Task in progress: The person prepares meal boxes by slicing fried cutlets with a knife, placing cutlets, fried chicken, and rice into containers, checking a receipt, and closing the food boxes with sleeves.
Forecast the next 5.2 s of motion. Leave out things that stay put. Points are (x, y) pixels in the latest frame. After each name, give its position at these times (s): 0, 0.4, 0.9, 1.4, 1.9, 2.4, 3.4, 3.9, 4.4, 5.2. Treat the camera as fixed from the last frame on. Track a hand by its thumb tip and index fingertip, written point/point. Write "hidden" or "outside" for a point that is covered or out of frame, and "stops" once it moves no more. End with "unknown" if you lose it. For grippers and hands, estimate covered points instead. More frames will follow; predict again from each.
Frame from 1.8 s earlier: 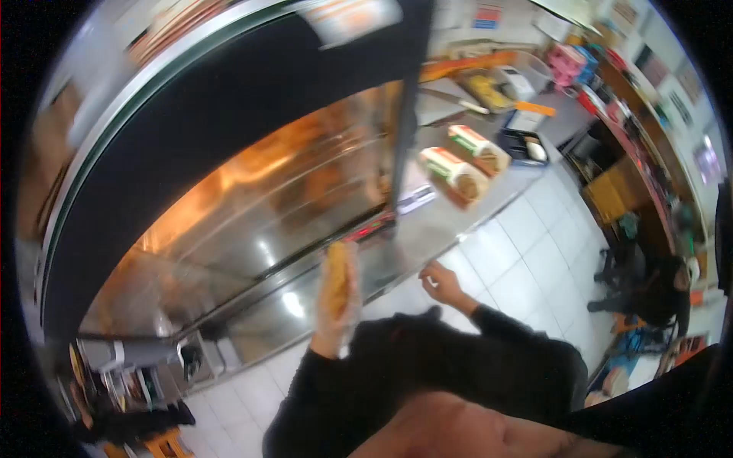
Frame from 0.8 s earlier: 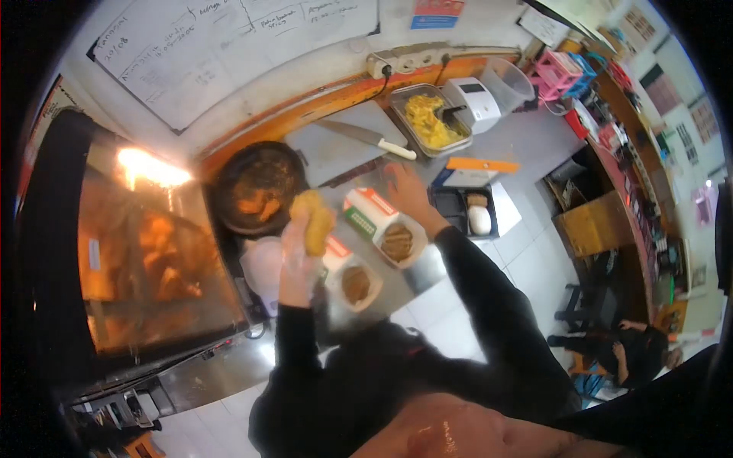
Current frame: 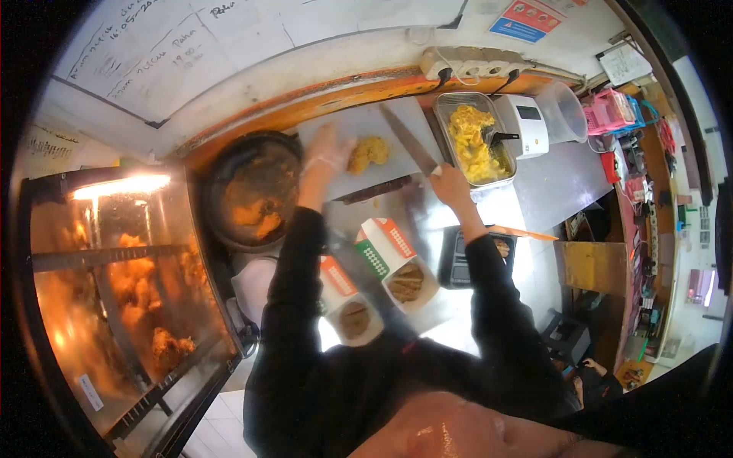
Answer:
fried cutlet: (369, 153) (369, 153) (367, 152) (364, 150) (368, 149) (366, 150) (371, 145) (371, 145) (373, 141) (392, 128)
white-handled knife: (415, 147) (376, 158) (375, 159) (372, 156) (369, 164) (361, 172) (385, 158) (390, 155) (421, 144) (423, 163)
left hand: (352, 140)/(340, 118) (339, 129)/(351, 110) (342, 150)/(358, 123) (339, 145)/(352, 122) (341, 152)/(347, 125) (332, 157)/(341, 128) (357, 141)/(369, 117) (366, 138)/(378, 117) (356, 155)/(393, 140) (399, 148)/(407, 129)
right hand: (434, 175)/(443, 167) (392, 185)/(400, 182) (391, 187)/(394, 183) (386, 181)/(388, 175) (378, 186)/(382, 182) (373, 195)/(378, 191) (400, 183)/(402, 180) (398, 180)/(400, 175) (426, 182)/(432, 166) (462, 319)/(465, 309)

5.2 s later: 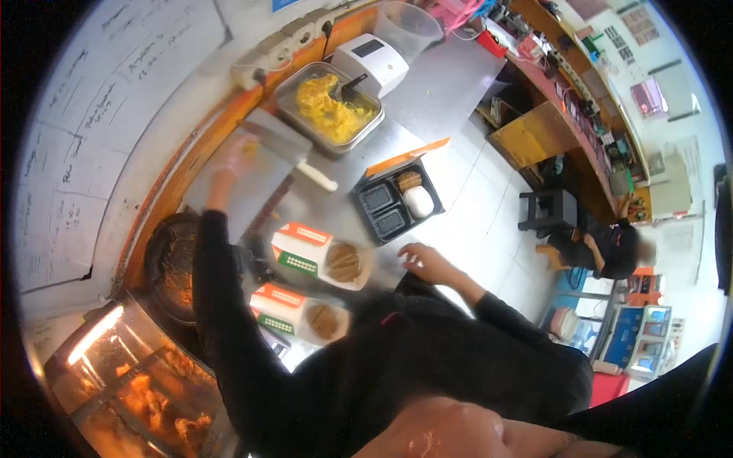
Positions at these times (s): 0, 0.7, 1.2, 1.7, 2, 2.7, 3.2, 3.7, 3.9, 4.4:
fried cutlet: (249, 149) (388, 190) (379, 189) stops
left hand: (257, 162)/(255, 143) (406, 212)/(412, 182) (402, 191)/(397, 171) (387, 214)/(380, 206) (289, 290)/(263, 296) (279, 421)/(266, 416) outside unknown
right hand: (404, 265)/(401, 255) (460, 265)/(456, 258) (478, 238)/(473, 233) (452, 256)/(445, 249) (375, 337)/(352, 309) (158, 356)/(146, 333) (151, 345)/(158, 336) unknown

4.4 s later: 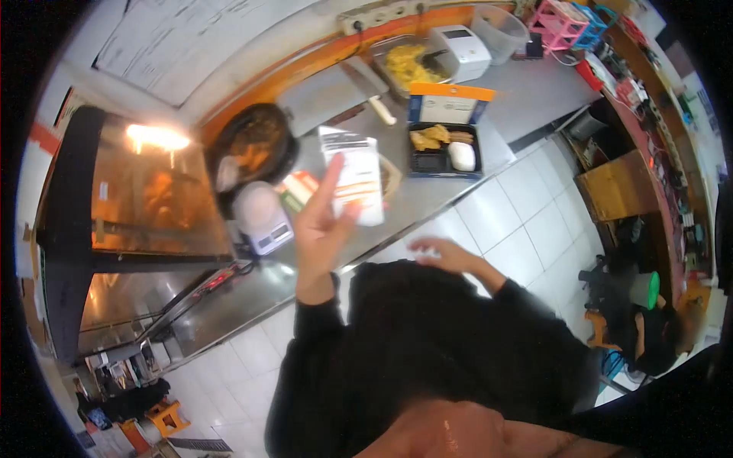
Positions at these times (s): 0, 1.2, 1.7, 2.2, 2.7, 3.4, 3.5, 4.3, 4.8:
black meal tray with orange-edged lid: (444, 147) (424, 116) (504, 113) (528, 96) (531, 90) stops
order receipt with orange highlights: (353, 176) (514, 79) (519, 47) (545, 24) (531, 29) (525, 36) (527, 38) (525, 56) (356, 196)
clear packet of green sauce: hidden hidden hidden hidden hidden (521, 13) (539, 23) (537, 97) (537, 98)
left hand: (361, 208)/(336, 157) (530, 106)/(503, 55) (537, 66)/(509, 29) (560, 37)/(536, 13) (542, 42)/(518, 21) (536, 49)/(511, 30) (537, 50)/(512, 31) (534, 67)/(511, 48) (366, 191)/(345, 206)
right hand: (419, 258)/(413, 250) (479, 143)/(481, 137) (509, 111)/(506, 108) (539, 89)/(538, 90) (484, 29)/(484, 30) (522, 13)/(521, 13) (538, 12)/(537, 13) (541, 94)/(536, 87) (467, 84)/(464, 83)

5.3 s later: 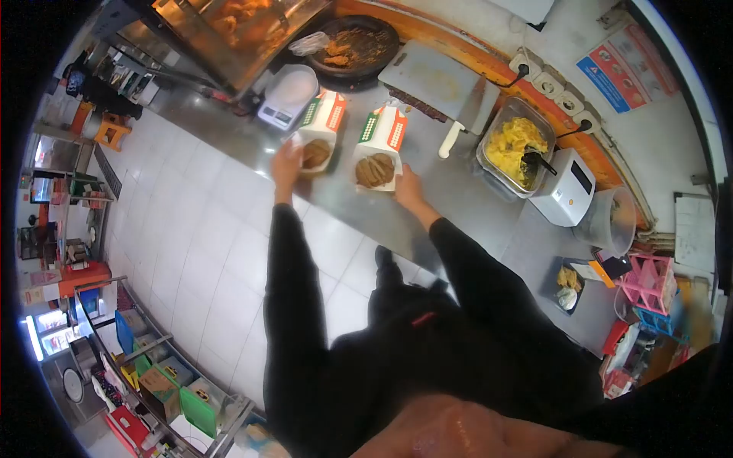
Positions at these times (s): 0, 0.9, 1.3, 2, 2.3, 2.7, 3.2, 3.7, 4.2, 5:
white, green and orange paper food box: (320, 133) (546, 259) (579, 308) (596, 304) stops
white, green and orange paper food box: (380, 149) (563, 355) (584, 334) (607, 307) stops
order receipt with orange highlights: (293, 142) (536, 271) (581, 310) (611, 304) (628, 325) (656, 360) (653, 364) (653, 368) (653, 362) (665, 366)
left hand: (299, 146)/(291, 140) (538, 276)/(538, 266) (580, 313)/(583, 308) (612, 308)/(611, 297) (629, 329)/(631, 320) (651, 364)/(659, 356) (648, 368)/(657, 359) (648, 371)/(658, 363) (648, 367)/(658, 356) (658, 375)/(669, 361)
right hand: (396, 173)/(400, 168) (551, 377)/(553, 372) (570, 353)/(576, 350) (616, 355)/(618, 355) (647, 365)/(647, 363) (650, 382)/(646, 384) (644, 372)/(643, 371) (639, 378)/(639, 377) (644, 370)/(647, 372) (634, 366)/(632, 368)

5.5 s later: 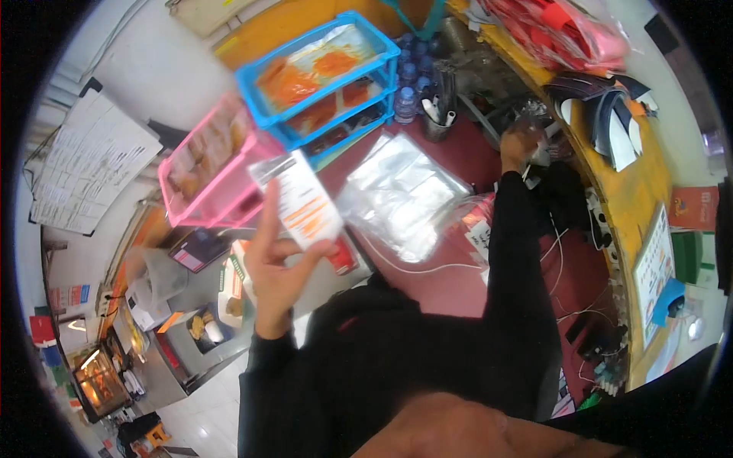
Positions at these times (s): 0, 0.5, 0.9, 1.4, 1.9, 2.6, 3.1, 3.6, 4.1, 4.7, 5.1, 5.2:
order receipt with orange highlights: (299, 199) (295, 177) (283, 167) (248, 197) (238, 266) (177, 361) (176, 381) (165, 391) (167, 341) (176, 350) (178, 380) (178, 382)
small condiment sachet: hidden hidden hidden hidden (404, 121) (163, 256) (216, 329) (202, 342) stops
clear packet of brown sauce: hidden hidden hidden hidden hidden (125, 267) (204, 343) (199, 350) hidden hidden hidden hidden
left hand: (328, 242)/(271, 183) (321, 219)/(272, 165) (311, 207)/(262, 157) (279, 235)/(229, 191) (262, 309)/(226, 258) (192, 377)/(172, 356) (186, 390)/(173, 379) (172, 392)/(162, 392) (175, 355)/(157, 337) (157, 341)/(159, 312) (154, 380)/(158, 334) (157, 384)/(158, 335)
right hand: (520, 124)/(522, 121) (474, 103)/(477, 101) (479, 101)/(482, 97) (486, 98)/(489, 92) (395, 112)/(393, 105) (135, 259)/(138, 253) (196, 336)/(204, 330) (184, 345)/(186, 337) (175, 348)/(179, 349) (261, 249)/(265, 237) (301, 222)/(302, 209) (294, 216)/(299, 207)

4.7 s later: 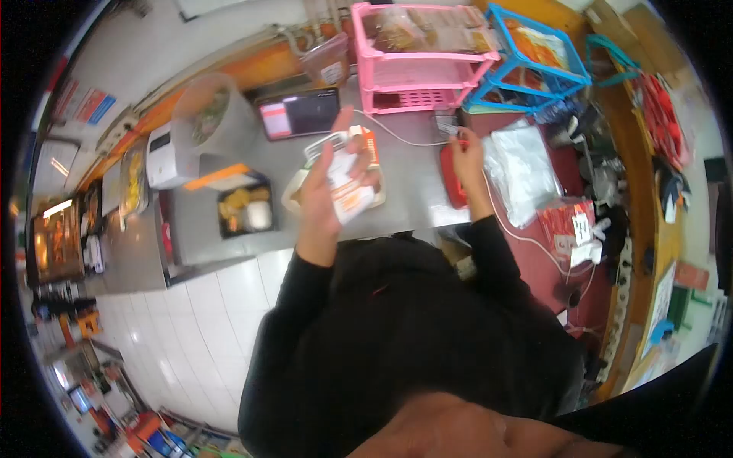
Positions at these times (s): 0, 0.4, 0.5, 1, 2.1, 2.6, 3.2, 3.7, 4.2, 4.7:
order receipt with orange highlights: (340, 176) (384, 211) (386, 213) (363, 196) (287, 199) (279, 201) (281, 201) (278, 200) (274, 199) (293, 193)
black pen: hidden (464, 143) (472, 137) (410, 197) (396, 214) (391, 206) (382, 229) (386, 221) (379, 227) (441, 186)
left hand: (324, 143)/(351, 111) (343, 185)/(410, 120) (352, 195)/(411, 121) (356, 178)/(388, 108) (260, 195)/(315, 129) (252, 194)/(305, 130) (256, 197)/(305, 132) (251, 193)/(303, 132) (250, 189)/(298, 127) (267, 182)/(317, 126)
right hand: (452, 137)/(457, 131) (458, 142)/(463, 133) (472, 133)/(478, 128) (383, 216)/(386, 217) (333, 203)/(331, 190) (332, 208)/(324, 196) (318, 226)/(315, 218) (319, 216)/(318, 209) (323, 222)/(318, 217) (374, 176)/(376, 178)

